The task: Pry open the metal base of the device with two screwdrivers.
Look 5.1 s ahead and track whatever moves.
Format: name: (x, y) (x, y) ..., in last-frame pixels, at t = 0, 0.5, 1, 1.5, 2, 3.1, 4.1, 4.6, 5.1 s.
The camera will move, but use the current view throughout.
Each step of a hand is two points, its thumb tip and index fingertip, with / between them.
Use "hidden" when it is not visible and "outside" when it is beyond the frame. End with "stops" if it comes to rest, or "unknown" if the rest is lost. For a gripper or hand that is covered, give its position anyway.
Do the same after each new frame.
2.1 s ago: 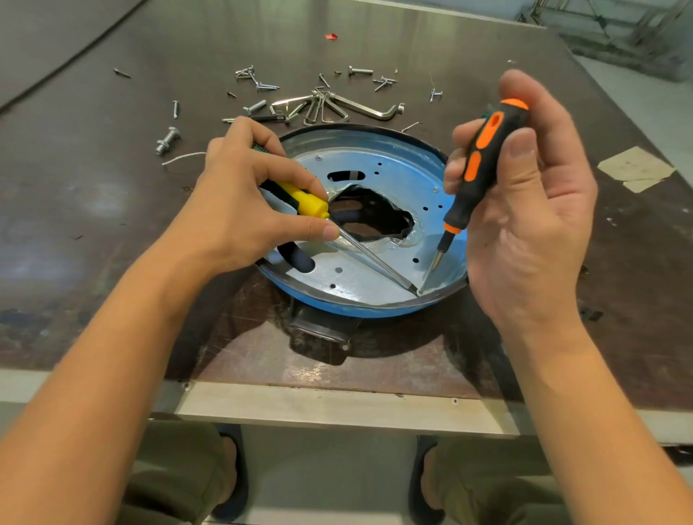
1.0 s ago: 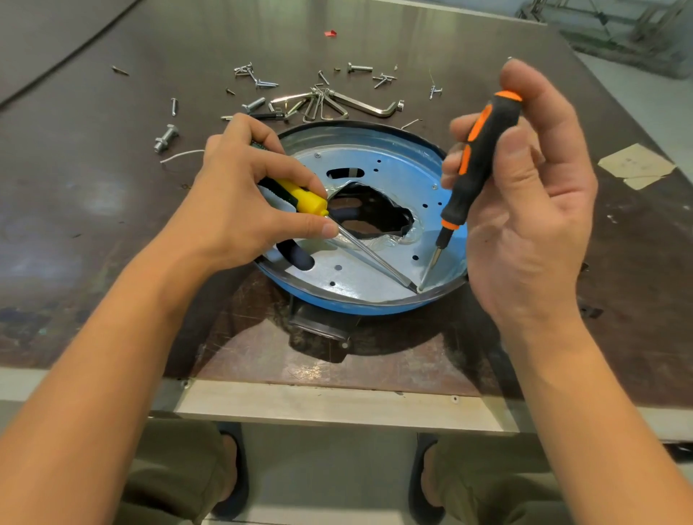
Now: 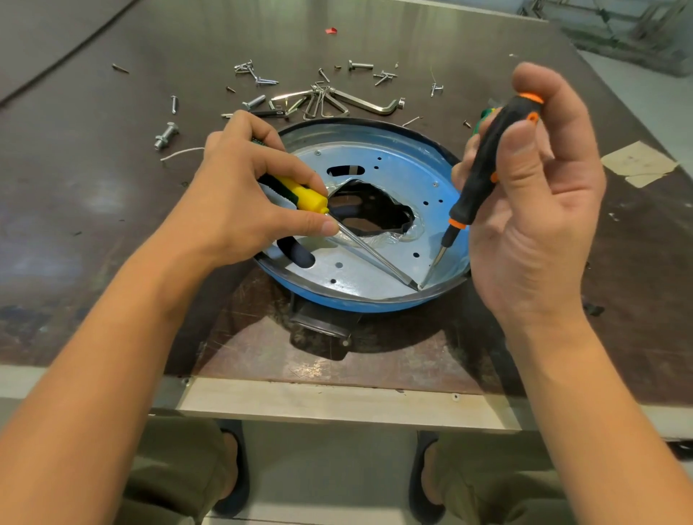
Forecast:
right hand: (498, 127)/(496, 91) (534, 130)/(505, 97) (504, 111)/(495, 89) (494, 133)/(501, 87) (503, 137)/(502, 90) (503, 135)/(494, 91) (477, 135)/(481, 93) (509, 130)/(492, 92) (495, 125)/(491, 92)

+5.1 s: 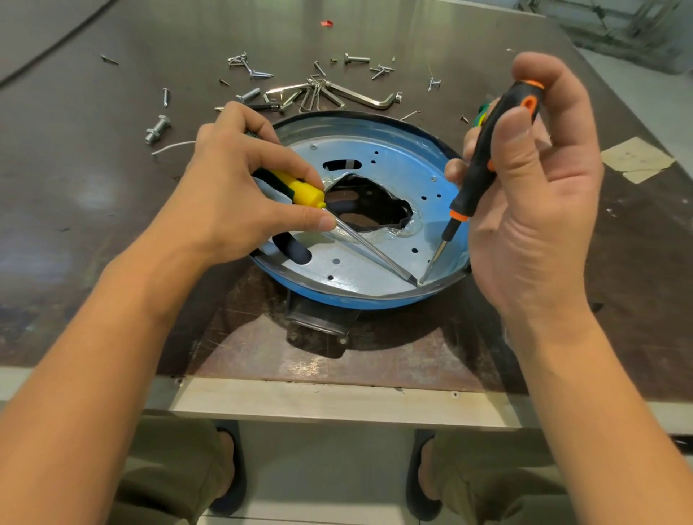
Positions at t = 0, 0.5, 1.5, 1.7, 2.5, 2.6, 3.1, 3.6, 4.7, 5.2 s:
right hand: (497, 117)/(494, 82) (520, 123)/(496, 86) (490, 109)/(494, 78) (514, 121)/(499, 84) (491, 123)/(500, 82) (491, 126)/(495, 83) (514, 117)/(493, 82) (476, 128)/(497, 84) (506, 126)/(494, 85) (480, 128)/(498, 83)

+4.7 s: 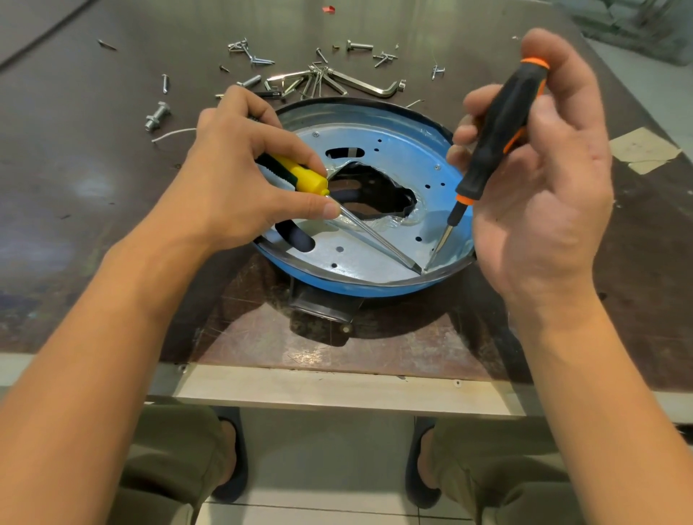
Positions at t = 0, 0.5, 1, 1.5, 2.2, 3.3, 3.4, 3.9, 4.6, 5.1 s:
right hand: (514, 110)/(503, 67) (488, 112)/(507, 65) (493, 110)/(504, 63) (524, 109)/(518, 64) (528, 107)/(516, 69) (512, 108)/(502, 69) (522, 105)/(507, 68) (520, 97)/(516, 66) (519, 99)/(514, 66) (525, 105)/(511, 70)

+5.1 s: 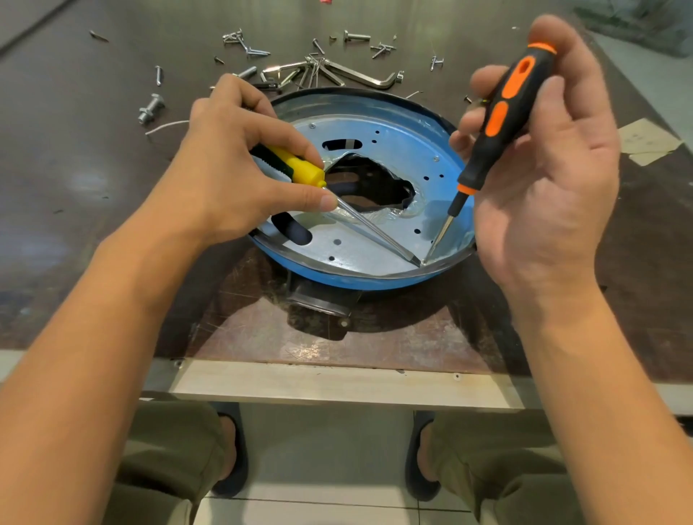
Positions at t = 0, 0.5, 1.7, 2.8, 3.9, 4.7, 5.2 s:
right hand: (526, 92)/(512, 55) (516, 87)/(513, 50) (507, 93)/(507, 49) (529, 96)/(512, 50) (514, 92)/(512, 47) (515, 88)/(513, 45) (514, 94)/(506, 53)

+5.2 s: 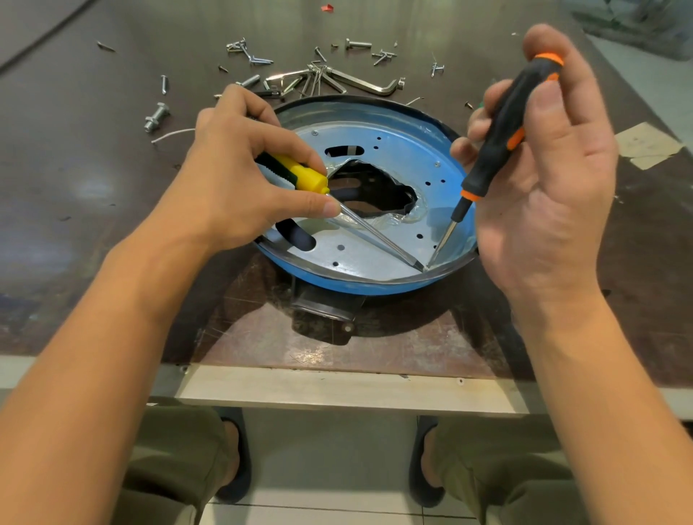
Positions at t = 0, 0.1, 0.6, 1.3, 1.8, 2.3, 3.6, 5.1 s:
black and orange screwdriver: (495, 150) (496, 151) (495, 147) (493, 149) (492, 147) (493, 148) (485, 143) (428, 230)
right hand: (514, 102)/(506, 62) (526, 104)/(509, 62) (518, 97)/(511, 58) (525, 97)/(512, 58) (508, 95)/(501, 58) (523, 103)/(503, 62) (495, 104)/(491, 60) (400, 257)/(452, 242)

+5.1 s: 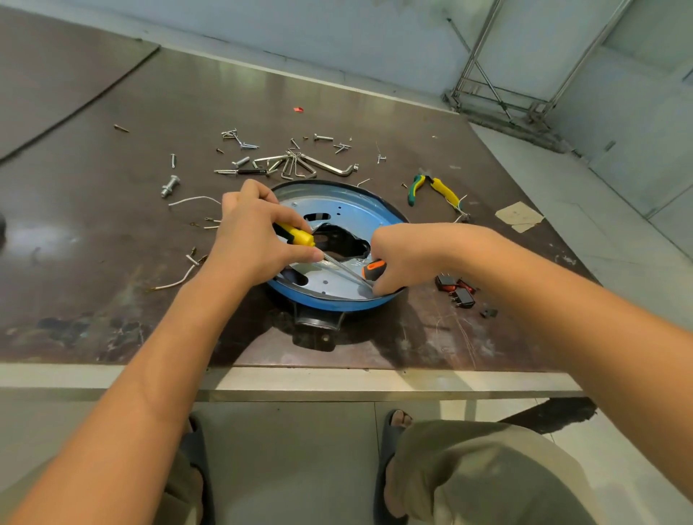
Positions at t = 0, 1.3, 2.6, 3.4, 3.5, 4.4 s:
black and orange screwdriver: (378, 270) (468, 245) (415, 215) (418, 224) (415, 233) (414, 250)
yellow and black screwdriver: (310, 242) (314, 241) (295, 251) (304, 251) (300, 249) (313, 252)
round blue metal device base: (330, 247) (331, 242) (346, 270) (343, 257) stops
left hand: (327, 252)/(313, 224) (333, 244)/(305, 223) (310, 267)/(304, 235) (320, 265)/(313, 235) (316, 264)/(308, 232) (327, 264)/(322, 233)
right hand: (361, 288)/(394, 277) (444, 241)/(445, 260) (395, 221)/(392, 216) (438, 170)/(413, 192) (430, 186)/(407, 206) (430, 211)/(403, 194)

